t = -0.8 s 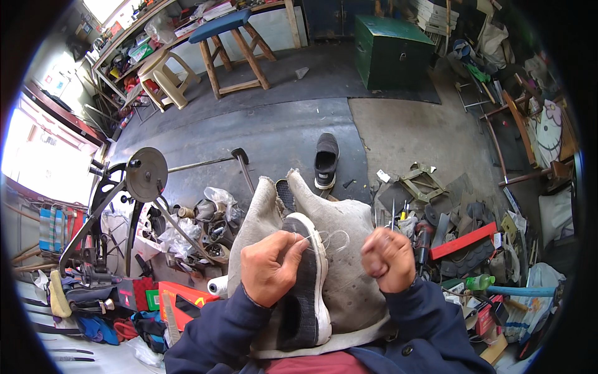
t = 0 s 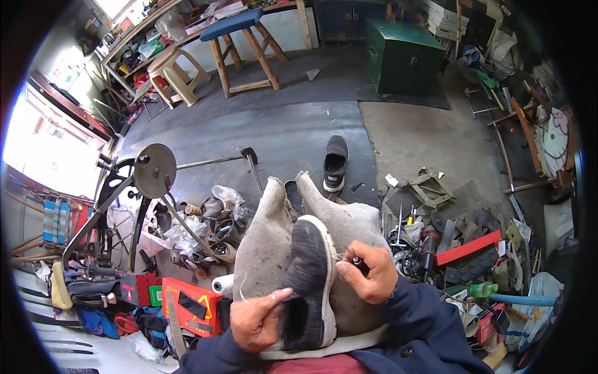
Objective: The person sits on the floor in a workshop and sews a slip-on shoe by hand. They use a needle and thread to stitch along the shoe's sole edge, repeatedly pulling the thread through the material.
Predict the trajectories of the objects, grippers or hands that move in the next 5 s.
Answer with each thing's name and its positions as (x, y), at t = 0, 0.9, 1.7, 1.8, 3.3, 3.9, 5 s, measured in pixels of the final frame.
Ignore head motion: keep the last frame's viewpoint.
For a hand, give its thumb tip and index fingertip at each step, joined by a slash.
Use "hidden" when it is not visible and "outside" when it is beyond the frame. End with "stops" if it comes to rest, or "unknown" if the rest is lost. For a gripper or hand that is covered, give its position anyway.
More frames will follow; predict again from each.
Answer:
dark gray slip-on shoe with white sole: (309, 283) (309, 284) (311, 284) (311, 284) (293, 283) (302, 281) (311, 272)
stitching awl with dark handle: (358, 264) (347, 276) (346, 277) (346, 277) hidden hidden (348, 252)
white sewing thread: (243, 288) (271, 316) (245, 299) stops
left hand: (274, 305)/(286, 291) (212, 309)/(243, 338) (176, 299)/(174, 297) (192, 306)/(184, 299) (282, 264)/(307, 267) (310, 282)/(312, 270) (326, 282)/(325, 253)
right hand: (340, 267)/(346, 268) (329, 277)/(340, 275) (329, 276)/(341, 274) (328, 277)/(340, 274) (333, 279)/(321, 255) (343, 283)/(329, 261) (355, 254)/(350, 253)

